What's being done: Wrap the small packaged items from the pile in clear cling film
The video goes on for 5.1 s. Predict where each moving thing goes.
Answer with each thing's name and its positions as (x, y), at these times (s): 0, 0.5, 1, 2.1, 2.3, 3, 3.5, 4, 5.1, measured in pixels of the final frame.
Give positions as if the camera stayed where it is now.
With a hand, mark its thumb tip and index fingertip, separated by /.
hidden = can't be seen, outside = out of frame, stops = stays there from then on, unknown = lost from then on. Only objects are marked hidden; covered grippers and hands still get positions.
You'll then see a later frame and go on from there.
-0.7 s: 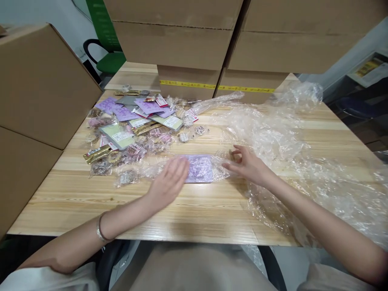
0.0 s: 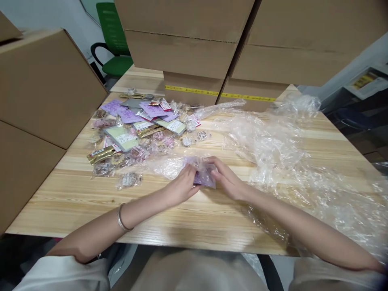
purple packets in cling film: (201, 172) (193, 170) (197, 170) (203, 173) (216, 171) hidden hidden hidden hidden
clear cling film sheet: (300, 107) (300, 107) (300, 107) (300, 107) (300, 107) (289, 101) (288, 105) hidden (191, 160)
left hand: (201, 186)/(202, 172) (161, 183)/(156, 195) (197, 197)/(200, 168) (197, 183)/(207, 178) (195, 173)/(203, 161) (186, 155)/(187, 153) (189, 158)/(191, 156) (190, 158)/(192, 158) (193, 171)/(197, 165)
right hand: (210, 171)/(200, 163) (197, 195)/(189, 172) (199, 185)/(190, 175) (214, 191)/(202, 174) (228, 176)/(219, 171) (293, 90)/(297, 89) (284, 108)/(295, 97) unknown

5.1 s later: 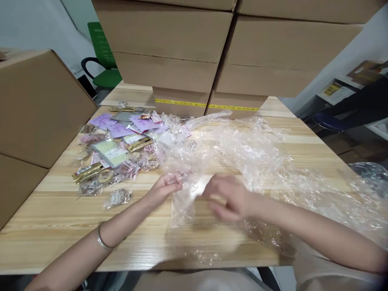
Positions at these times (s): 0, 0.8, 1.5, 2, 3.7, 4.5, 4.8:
clear cling film sheet: (182, 174) (180, 189) (185, 197) (173, 223) stops
stack of purple packets: (144, 124) (144, 124) (144, 124) (151, 125) (183, 163) (178, 194) (178, 200)
left hand: (185, 185)/(189, 178) (163, 180)/(154, 169) (137, 157)/(138, 160) (146, 132)/(152, 125) (168, 160)/(169, 168) (174, 187)/(175, 181) (174, 196)/(170, 178)
right hand: (206, 205)/(199, 201) (200, 180)/(201, 175) (239, 165)/(234, 169) (193, 188)/(191, 167) (209, 166)/(197, 153) (185, 186)/(181, 185) (188, 185)/(185, 183)

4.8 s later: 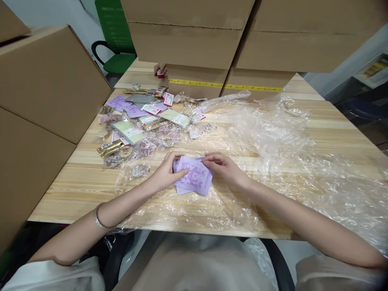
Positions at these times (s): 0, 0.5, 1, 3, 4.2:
clear cling film sheet: (185, 198) (185, 198) (189, 197) (187, 169) (200, 171)
stack of purple packets: (193, 175) (197, 180) (196, 178) (189, 168) (205, 169)
left hand: (189, 170)/(185, 156) (190, 199)/(199, 169) (183, 191)/(199, 163) unknown
right hand: (204, 162)/(200, 161) (226, 165)/(224, 161) (236, 179)/(251, 188) (244, 159)/(243, 165) (227, 189)/(214, 165)

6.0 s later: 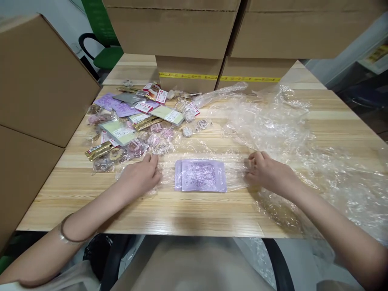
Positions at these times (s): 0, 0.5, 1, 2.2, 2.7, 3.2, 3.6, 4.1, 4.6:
clear cling film sheet: (200, 172) (200, 171) (194, 161) (184, 158) (177, 159) (176, 152) (201, 158) stops
stack of purple packets: (200, 175) (201, 174) (196, 161) (195, 156) (192, 158) (193, 158) (194, 156) (196, 156) (199, 160)
left hand: (158, 170)/(157, 165) (142, 184)/(159, 175) (146, 158)/(145, 163) (207, 176)/(207, 163) (165, 172)/(170, 176) (166, 156)/(165, 160) (192, 165)/(206, 156) (200, 166)/(206, 157) (209, 185)/(209, 154)
right hand: (248, 171)/(250, 160) (242, 180)/(226, 175) (235, 153)/(234, 153) (208, 164)/(203, 149) (206, 164)/(196, 158) (206, 164)/(198, 160) (206, 162)/(201, 163) (219, 158)/(214, 156) (213, 172)/(203, 160)

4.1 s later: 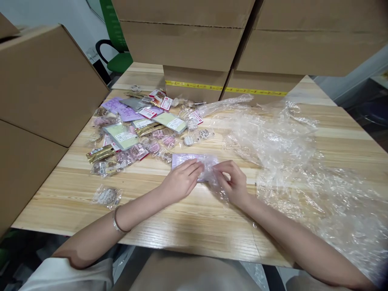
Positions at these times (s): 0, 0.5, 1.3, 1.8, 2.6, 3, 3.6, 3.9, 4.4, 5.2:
clear cling film sheet: (201, 169) (201, 172) (216, 187) (344, 94) (302, 96) stops
stack of purple packets: (195, 167) (198, 171) (216, 187) (344, 94) (302, 96) stops
clear cling film sheet: hidden hidden hidden hidden hidden (172, 188) (172, 211) (168, 218) stops
green and silver foil pouch: (172, 123) (172, 123) (172, 123) (172, 123) (172, 123) (172, 123) (172, 123) (172, 123) (175, 123) (181, 189)
left hand: (198, 177)/(206, 169) (206, 198)/(208, 166) (202, 179)/(202, 170) (194, 161)/(199, 165) (187, 161)/(198, 162) (167, 139)/(175, 141) (159, 160)/(154, 141) (120, 132)/(121, 124) (166, 126)/(173, 123) (166, 146)/(166, 140)
right hand: (218, 171)/(213, 169) (211, 185)/(201, 171) (245, 183)/(238, 177) (359, 93)/(342, 100) (276, 123)/(258, 107) (197, 212)/(188, 203) (193, 203)/(191, 170) (200, 208)/(195, 175) (200, 206)/(194, 175) (203, 183)/(195, 174)

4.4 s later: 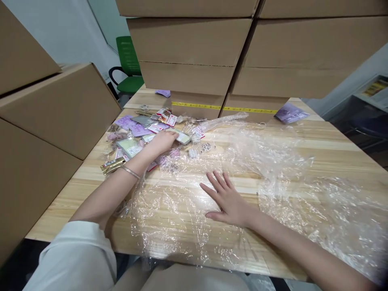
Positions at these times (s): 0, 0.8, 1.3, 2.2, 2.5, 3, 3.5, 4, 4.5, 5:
clear cling film sheet: (185, 212) (185, 212) (185, 212) (187, 211) (190, 203) (186, 197) (187, 194) (197, 196) stops
green and silver foil pouch: (181, 137) (188, 198) (190, 199) (188, 192) (196, 190) (189, 186) (189, 187) (199, 191) stops
gold stick sachets: (159, 142) (163, 141) (197, 165) (201, 204) (199, 201) (203, 197) (193, 201) hidden hidden hidden
left hand: (173, 140)/(179, 137) (174, 158)/(173, 153) (179, 170)/(187, 160) (190, 232)/(201, 202) (176, 211)/(181, 205) (190, 211)/(194, 193) (172, 204)/(188, 192) (178, 189)/(172, 199) (202, 214)/(211, 197) (208, 215)/(214, 195)
right hand: (206, 216)/(200, 185) (208, 193)/(201, 184) (235, 194)/(221, 186) (216, 195)/(215, 203) (212, 177)/(219, 187) (213, 177)/(218, 186) (213, 207)/(195, 196) (219, 187)/(216, 183) (228, 199)/(225, 165) (232, 186)/(240, 194)

